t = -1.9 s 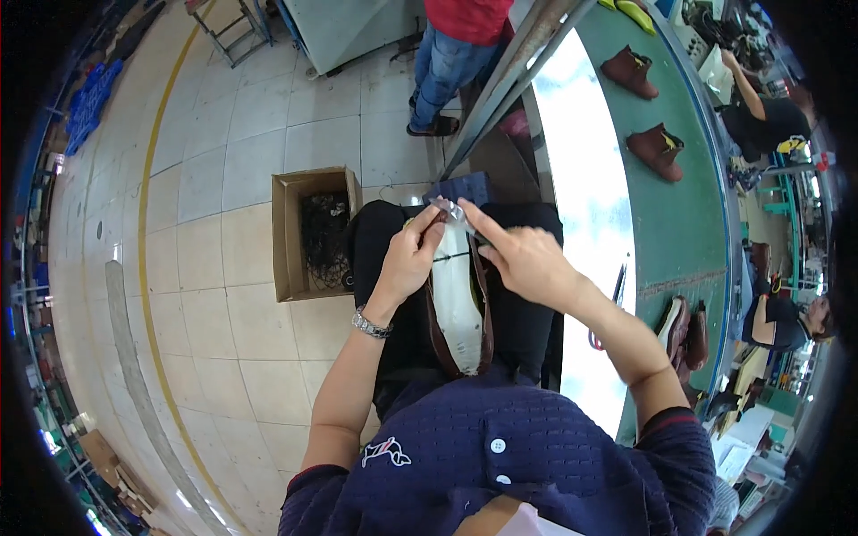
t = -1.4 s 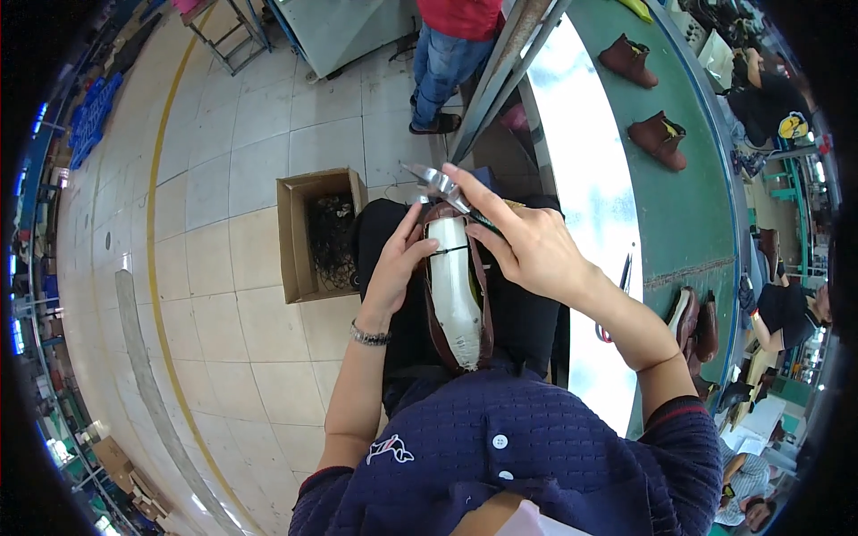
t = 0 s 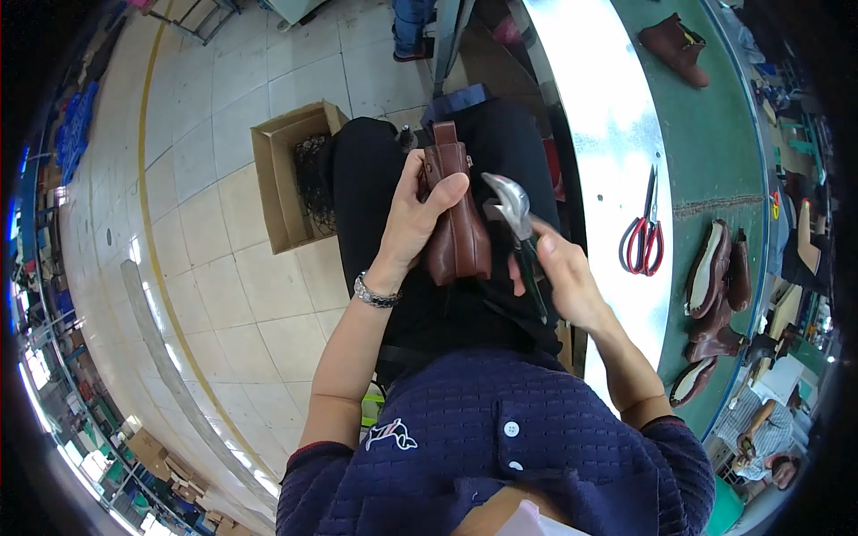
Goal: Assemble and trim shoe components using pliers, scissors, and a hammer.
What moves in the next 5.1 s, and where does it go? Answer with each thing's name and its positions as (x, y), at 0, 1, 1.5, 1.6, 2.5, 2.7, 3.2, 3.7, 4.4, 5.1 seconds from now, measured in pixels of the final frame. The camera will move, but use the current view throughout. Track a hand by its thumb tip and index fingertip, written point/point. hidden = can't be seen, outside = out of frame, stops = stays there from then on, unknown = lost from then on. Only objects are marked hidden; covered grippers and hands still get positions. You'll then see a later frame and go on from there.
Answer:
brown leather ankle boot with white insole: (456, 214) (445, 222) (444, 221) (443, 219) (445, 221) (448, 221) (447, 207) (477, 206) (473, 225) (339, 117)
green-handled lasting pliers with hammer head: (520, 234) (499, 262) (487, 264) (486, 260) (486, 248) (487, 261) (500, 254) (603, 175) (622, 205) (622, 205)
left hand: (463, 175)/(452, 164) (460, 184)/(445, 179) (455, 178)/(446, 184) (456, 173)/(445, 181) (451, 175)/(443, 184) (456, 174)/(444, 185) (437, 152)/(442, 166) (463, 156)/(469, 149) (465, 184)/(469, 163) (276, 41)/(327, 37)
right hand: (524, 251)/(517, 209) (480, 276)/(525, 310) (468, 282)/(509, 316) (469, 280)/(513, 307) (470, 264)/(535, 297) (468, 269)/(513, 317) (476, 251)/(522, 273) (604, 181)/(608, 160) (476, 259)/(498, 245) (391, 271)/(372, 89)

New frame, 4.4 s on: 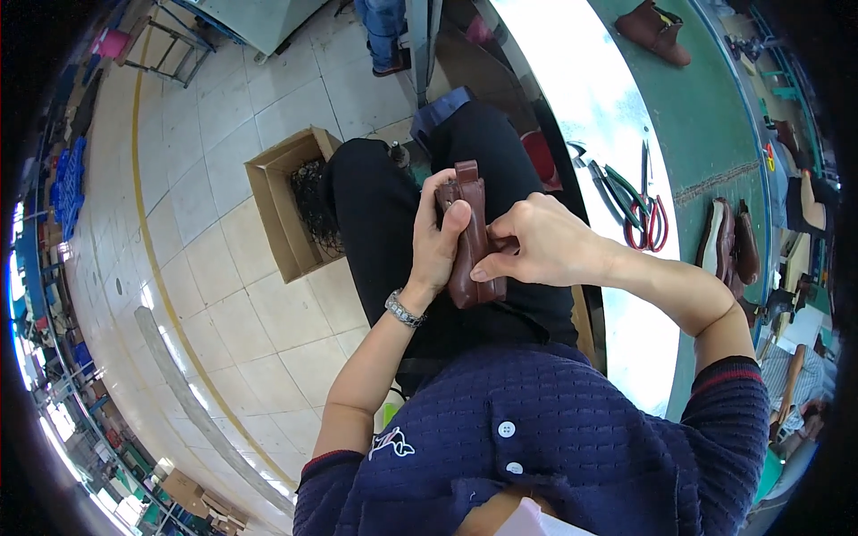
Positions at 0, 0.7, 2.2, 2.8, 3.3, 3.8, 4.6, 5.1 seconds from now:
brown leather ankle boot with white insole: (475, 239) (325, 163) (433, 162) (388, 168) (325, 217) (393, 237) (424, 225) (433, 223)
red-handled scissors: (646, 206) (646, 206) (646, 206) (646, 206) (646, 206) (646, 206) (643, 220) (673, 268)
thin black tie band: hidden hidden hidden hidden hidden (362, 203) (398, 179) (405, 174)
left hand: (461, 201)/(462, 177) (252, 94)/(302, 78) (447, 167)/(389, 116) (383, 172)/(359, 115) (281, 246)/(326, 140) (371, 199)/(433, 193) (356, 213)/(380, 194) (411, 213)/(386, 180)
right hand: (482, 272)/(502, 255) (400, 303)/(354, 129) (487, 175)/(472, 165) (424, 218)/(427, 158) (410, 345)/(345, 230) (577, 174)/(591, 145) (644, 244)/(658, 235) (666, 277)/(673, 274)

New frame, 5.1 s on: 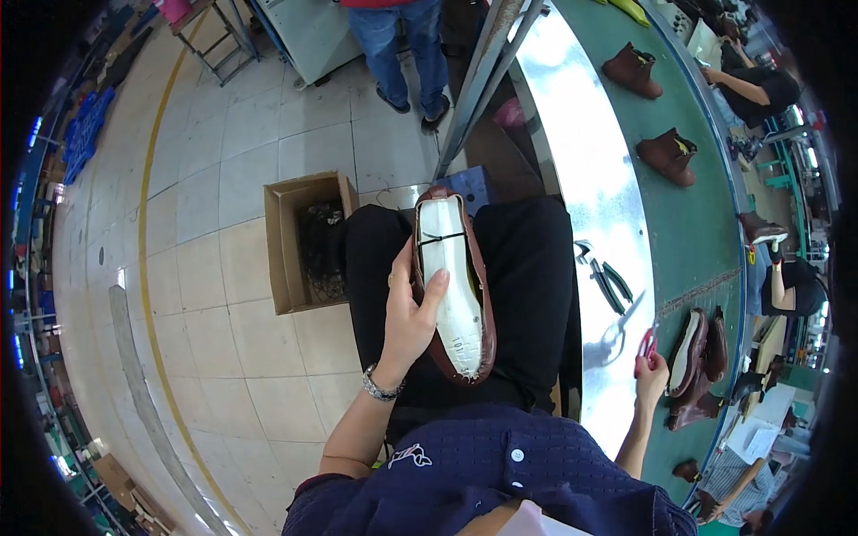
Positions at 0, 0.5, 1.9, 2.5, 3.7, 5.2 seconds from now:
green-handled lasting pliers with hammer head: (603, 276) (603, 276) (603, 276) (609, 297) (457, 312) (471, 314)
red-handled scissors: (648, 348) (526, 334) (620, 212) stops
thin black tie band: (441, 239) (443, 237) (423, 243) hidden hidden hidden
left hand: (442, 273)/(421, 240) (440, 272)/(418, 237) (417, 255)/(413, 249) (287, 240)/(240, 232) (430, 252)/(441, 228) (392, 291)/(427, 268)
right hand: (641, 356)/(647, 354) (547, 345)/(518, 371) (610, 257)/(617, 247) (607, 279)/(600, 276) (510, 323)/(463, 282) (525, 295)/(462, 282)

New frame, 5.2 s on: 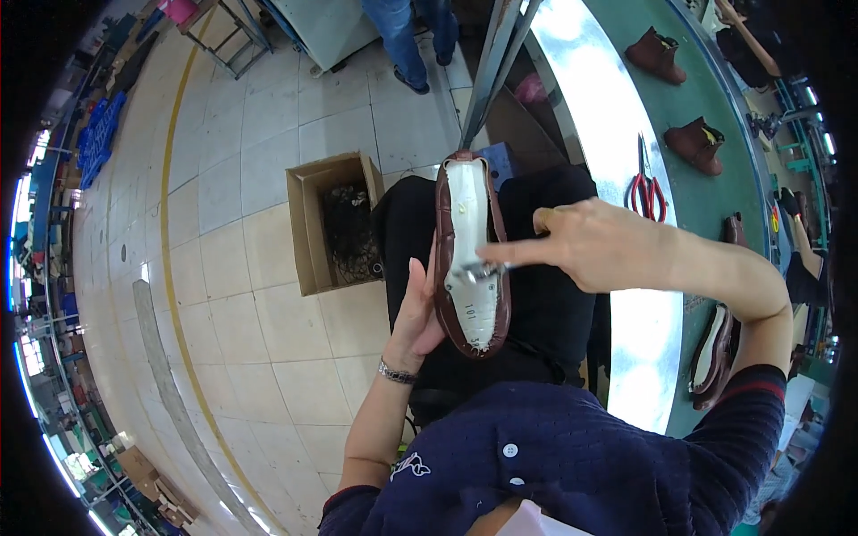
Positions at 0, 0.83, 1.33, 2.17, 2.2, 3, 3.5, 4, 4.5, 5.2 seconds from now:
brown leather ankle boot with white insole: (472, 255) (472, 252) (481, 245) (489, 244) (487, 242) (541, 162) (533, 162) (527, 157) (519, 163) (524, 156)
green-handled lasting pliers with hammer head: (499, 268) (454, 267) (477, 280) (517, 290) (517, 292) (625, 205) (585, 181) (590, 116) (580, 132) (574, 129)
left hand: (419, 259)/(454, 237) (481, 301)/(463, 259) (501, 309)/(502, 288) (515, 318)/(515, 295) (515, 320)/(516, 297) (549, 123)/(529, 124) (526, 198)/(527, 133) (532, 190)/(533, 143) stops
right hand: (555, 260)/(489, 246) (501, 267)/(436, 241) (524, 267)/(440, 265) (543, 303)/(474, 310) (546, 293)/(476, 291) (612, 201)/(603, 169) (575, 191)/(568, 158) (591, 158)/(575, 111) (588, 165)/(576, 103) (582, 147)/(579, 81)

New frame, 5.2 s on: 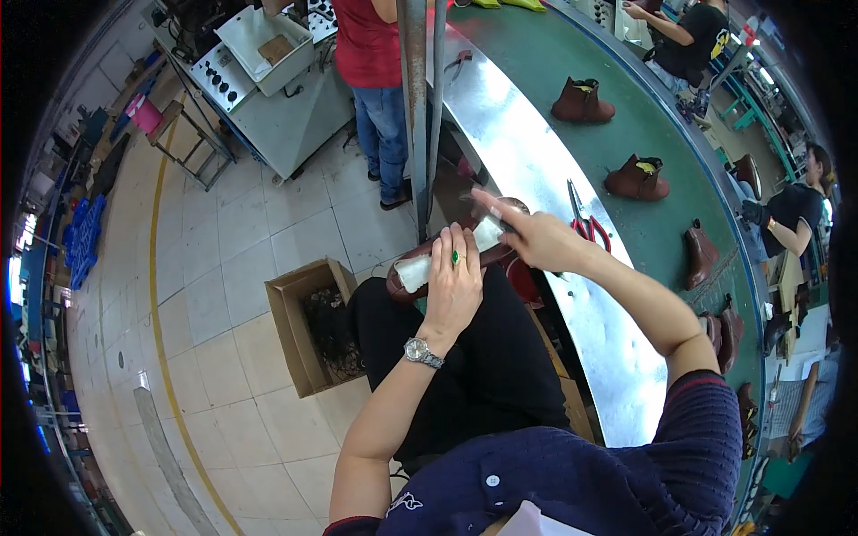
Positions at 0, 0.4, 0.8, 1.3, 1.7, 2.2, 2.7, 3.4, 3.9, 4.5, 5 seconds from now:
brown leather ankle boot with white insole: (460, 249) (455, 251) (455, 251) (455, 247) (455, 249) (457, 247) (455, 318) (450, 340) (453, 353) stops
green-handled lasting pliers with hammer head: (496, 213) (490, 222) (487, 226) (464, 232) (459, 253) (433, 256) (504, 267) (516, 360) (514, 376) (499, 371) (510, 370)
left hand: (477, 268)/(466, 230) (477, 266)/(465, 232) (458, 281)/(444, 237) (457, 269)/(444, 240) (434, 285)/(419, 243) (434, 290)/(394, 233) (430, 316)/(404, 297) (462, 406)/(411, 308) (448, 315)/(452, 316) (440, 310)/(447, 314) (429, 311)/(446, 313)
right hand: (508, 226)/(491, 167) (505, 245)/(470, 198) (504, 248)/(466, 202) (482, 253)/(458, 197) (476, 264)/(442, 213) (452, 271)/(426, 211) (507, 284)/(490, 228) (504, 357)/(502, 370) (492, 373)/(520, 400) (479, 381)/(517, 400) (485, 362)/(523, 391)

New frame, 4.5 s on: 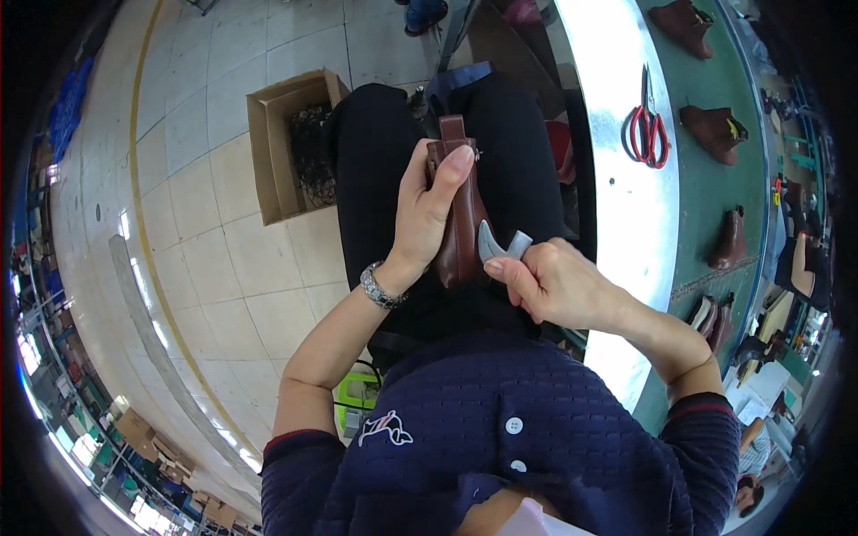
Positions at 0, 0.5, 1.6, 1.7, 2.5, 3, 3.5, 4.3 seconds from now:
brown leather ankle boot with white insole: (460, 212) (459, 207) (467, 211) (470, 215) (484, 263) (503, 182) (709, 225) (715, 225)
green-handled lasting pliers with hammer head: (515, 257) (531, 262) (542, 265) (544, 262) (623, 245) (633, 260) stops
brown leather ankle boot on yellow-green last: (713, 133) (713, 133) (713, 133) (713, 133) (713, 133) (713, 133) (713, 133) (711, 153)
left hand: (460, 150)/(464, 159) (444, 148)/(464, 157) (456, 151)/(475, 161) (463, 156)/(478, 163) (458, 161)/(515, 215) (536, 32)/(629, 94) outside/(449, 506) outside
right hand: (487, 264)/(522, 300) (502, 241)/(534, 293) (504, 247)/(548, 301) (503, 255)/(558, 294) (624, 258)/(634, 241) (537, 267)/(570, 193) (702, 235)/(696, 237) (722, 148)/(721, 153)

